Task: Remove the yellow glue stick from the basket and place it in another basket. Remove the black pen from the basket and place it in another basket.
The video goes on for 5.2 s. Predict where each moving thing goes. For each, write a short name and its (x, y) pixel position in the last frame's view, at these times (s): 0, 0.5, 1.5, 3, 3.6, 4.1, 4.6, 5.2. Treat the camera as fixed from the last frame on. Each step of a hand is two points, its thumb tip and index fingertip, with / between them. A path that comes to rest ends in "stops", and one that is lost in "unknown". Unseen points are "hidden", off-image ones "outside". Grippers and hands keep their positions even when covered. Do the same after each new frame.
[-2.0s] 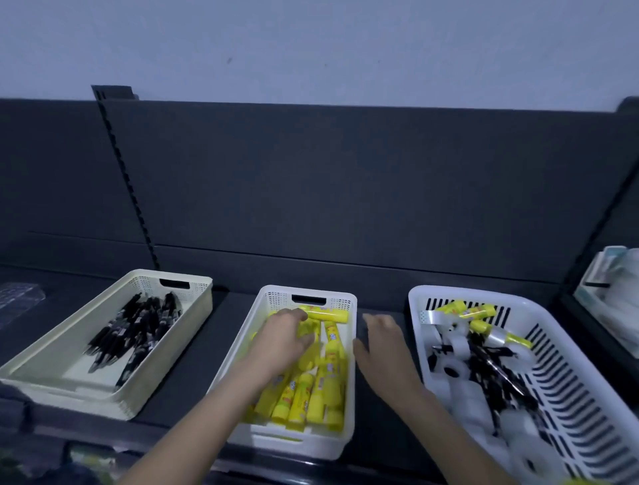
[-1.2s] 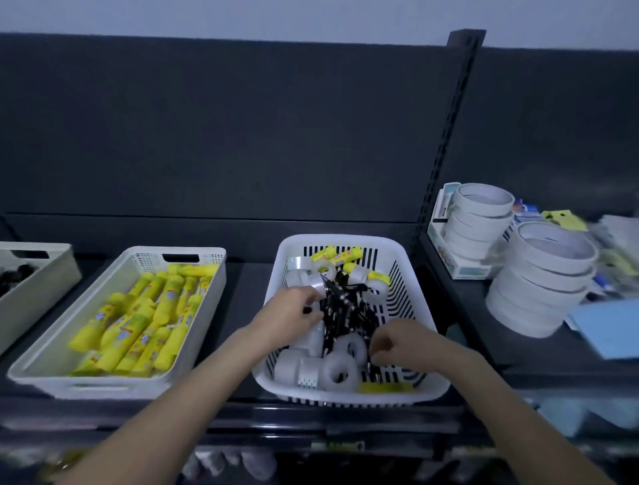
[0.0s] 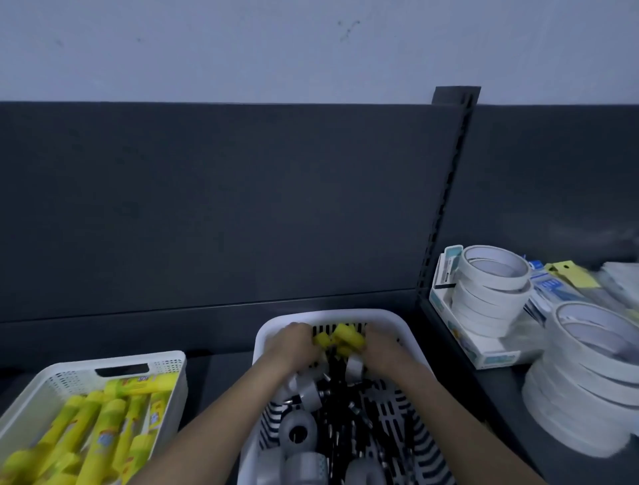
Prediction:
yellow glue sticks: (350, 338) (378, 375) (382, 346) outside hidden hidden hidden hidden
yellow glue sticks: (323, 341) (335, 351) (317, 300) outside hidden hidden hidden hidden
clear tape roll: hidden hidden hidden hidden hidden (318, 397) (323, 392) (317, 374)
left hand: (313, 346)/(307, 354) (332, 352)/(325, 350) (328, 300)/(324, 291) (22, 480)/(55, 456) (211, 442)/(229, 422) (293, 440)/(301, 425) (313, 397)/(331, 356) (313, 385)/(319, 356)
right hand: (361, 341)/(358, 342) (378, 376)/(377, 382) (377, 349)/(372, 351) (87, 449)/(108, 437) (323, 443)/(327, 413) (394, 450)/(392, 440) (388, 409)/(381, 417) (402, 417)/(409, 437)

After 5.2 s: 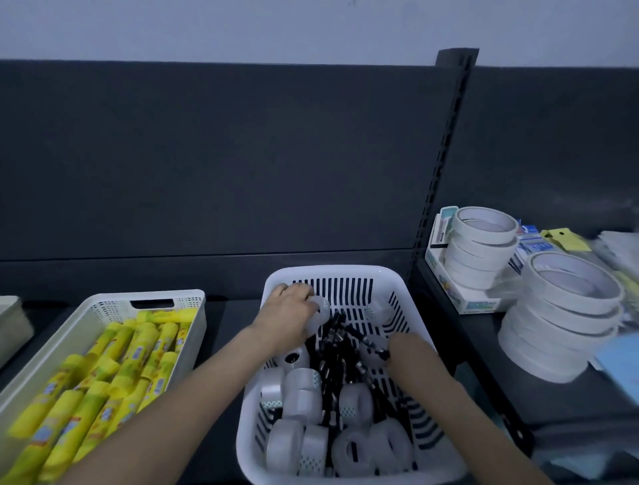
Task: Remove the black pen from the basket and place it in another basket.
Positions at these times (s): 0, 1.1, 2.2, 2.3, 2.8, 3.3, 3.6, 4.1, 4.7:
bunch of black pens: hidden (339, 299) outside outside outside hidden hidden hidden hidden
bunch of black pens: (377, 350) (391, 334) outside outside outside hidden hidden hidden hidden
left hand: (313, 320)/(320, 299) (336, 307)/(333, 314) outside outside outside outside outside (139, 355)/(155, 321) (320, 407)/(314, 379)
right hand: (389, 351)/(393, 364) (380, 334)/(371, 338) outside outside outside outside (14, 358)/(54, 326) (218, 369)/(244, 332) (344, 407)/(351, 403)

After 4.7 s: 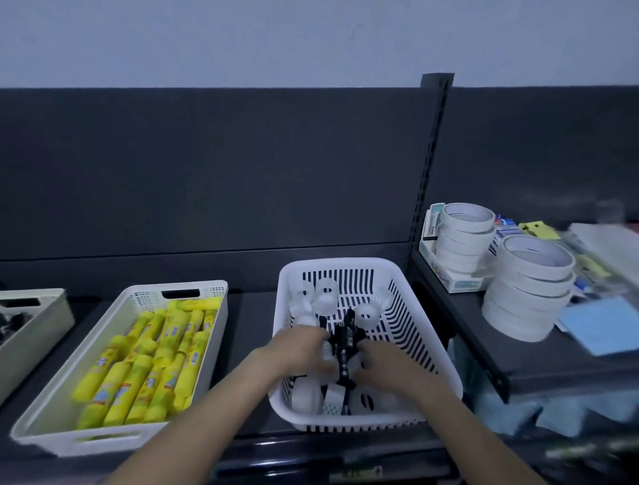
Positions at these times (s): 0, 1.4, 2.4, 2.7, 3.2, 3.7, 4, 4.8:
bunch of black pens: hidden (337, 361) (323, 303) (250, 290) outside outside outside hidden
bunch of black pens: hidden (379, 333) (377, 302) (331, 297) (79, 320) outside outside hidden
left hand: (334, 368)/(327, 349) (356, 359)/(333, 352) (337, 290)/(331, 293) (258, 286)/(260, 271) outside outside outside (124, 326)/(134, 306)
right hand: (353, 370)/(359, 366) (377, 334)/(379, 338) (366, 290)/(361, 303) (316, 296)/(311, 287) (63, 297)/(51, 305) outside outside (171, 340)/(204, 319)

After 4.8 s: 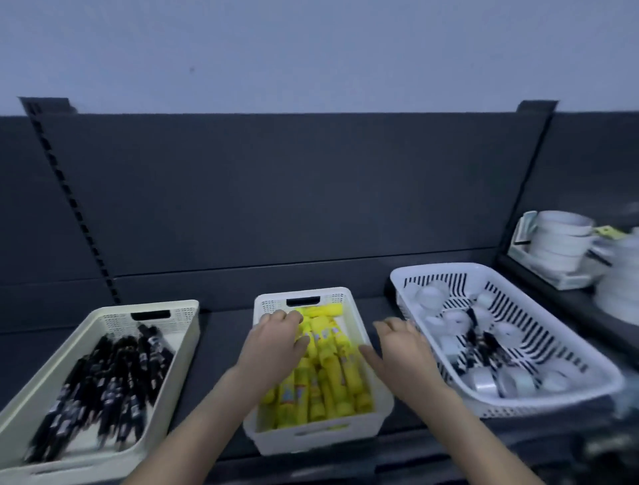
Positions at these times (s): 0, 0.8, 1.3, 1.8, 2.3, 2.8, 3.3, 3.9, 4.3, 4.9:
bunch of black pens: hidden (455, 360) (450, 362) (456, 353) (458, 351) (455, 335) (472, 283) (379, 312) (137, 355) (73, 384)
bunch of black pens: hidden (507, 349) (479, 333) (500, 318) (486, 337) (492, 323) (535, 282) (448, 292) (255, 306) (144, 368)
left hand: (309, 328)/(302, 311) (447, 344)/(441, 337) (443, 331)/(438, 337) (456, 348)/(447, 326) (457, 350)/(458, 340) (456, 342)/(456, 334) (479, 287)/(485, 281) (388, 306)/(395, 303) (159, 340)/(159, 335) (92, 374)/(90, 376)
right hand: (359, 339)/(372, 320) (508, 346)/(527, 357) (473, 351)/(494, 355) (498, 332)/(508, 335) (481, 346)/(496, 348) (482, 329)/(493, 332) (526, 265)/(523, 268) (434, 278)/(435, 282) (238, 291)/(236, 295) (116, 373)/(139, 359)

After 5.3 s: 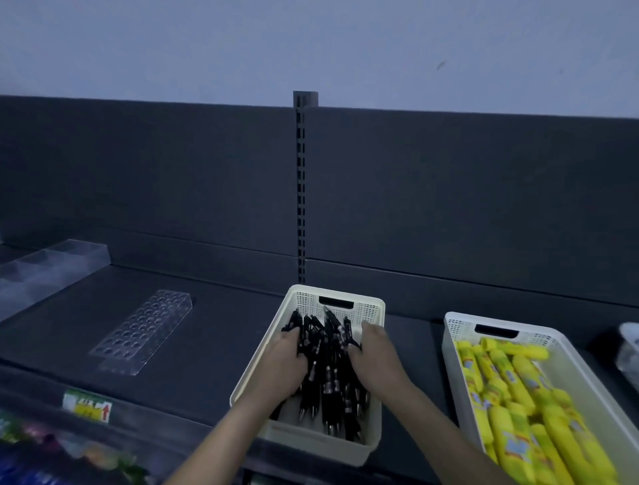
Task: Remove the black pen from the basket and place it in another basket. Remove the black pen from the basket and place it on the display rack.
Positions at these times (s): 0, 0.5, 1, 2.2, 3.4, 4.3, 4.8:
left hand: (297, 353)/(310, 338) (404, 358)/(404, 330) (595, 403)/(596, 371) outside outside (304, 406)/(309, 383) (249, 352)/(256, 358)
right hand: (354, 340)/(356, 330) (489, 406)/(496, 374) outside outside outside (451, 417)/(441, 380) (366, 372)/(367, 352)

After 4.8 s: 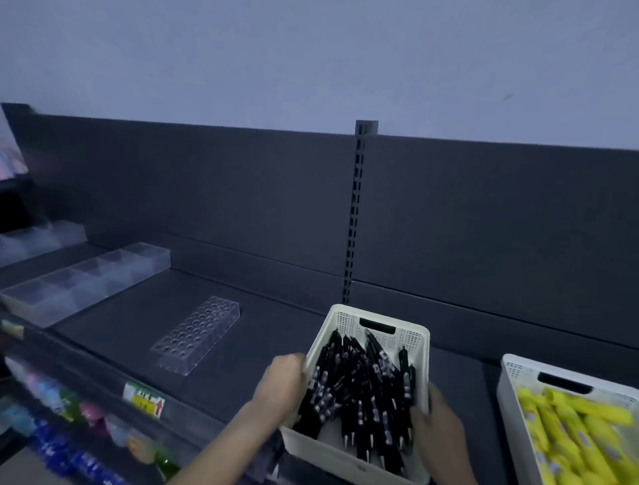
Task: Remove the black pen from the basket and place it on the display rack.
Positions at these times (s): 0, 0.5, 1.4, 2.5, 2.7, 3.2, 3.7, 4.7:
bunch of black pens: hidden hidden (271, 357) (208, 271) (175, 266) (157, 278) (160, 286) (168, 288)
black pen: hidden hidden (307, 374) (273, 286) (226, 263) (206, 277) (221, 285) (219, 291)
cream plastic basket: (359, 398) (310, 362) (292, 353) stops
left hand: (295, 369)/(300, 375) (235, 320)/(232, 314) (273, 387)/(278, 353) (221, 255)/(214, 253) (199, 262)/(189, 258) (170, 283)/(161, 278) (172, 292)/(164, 287) (182, 293)/(171, 286)
right hand: (414, 408)/(415, 386) (354, 364)/(351, 343) (303, 375)/(313, 373) (266, 279)/(269, 283) (222, 256)/(223, 258) (211, 261)/(202, 268) (222, 282)/(218, 280) (218, 291)/(220, 290)

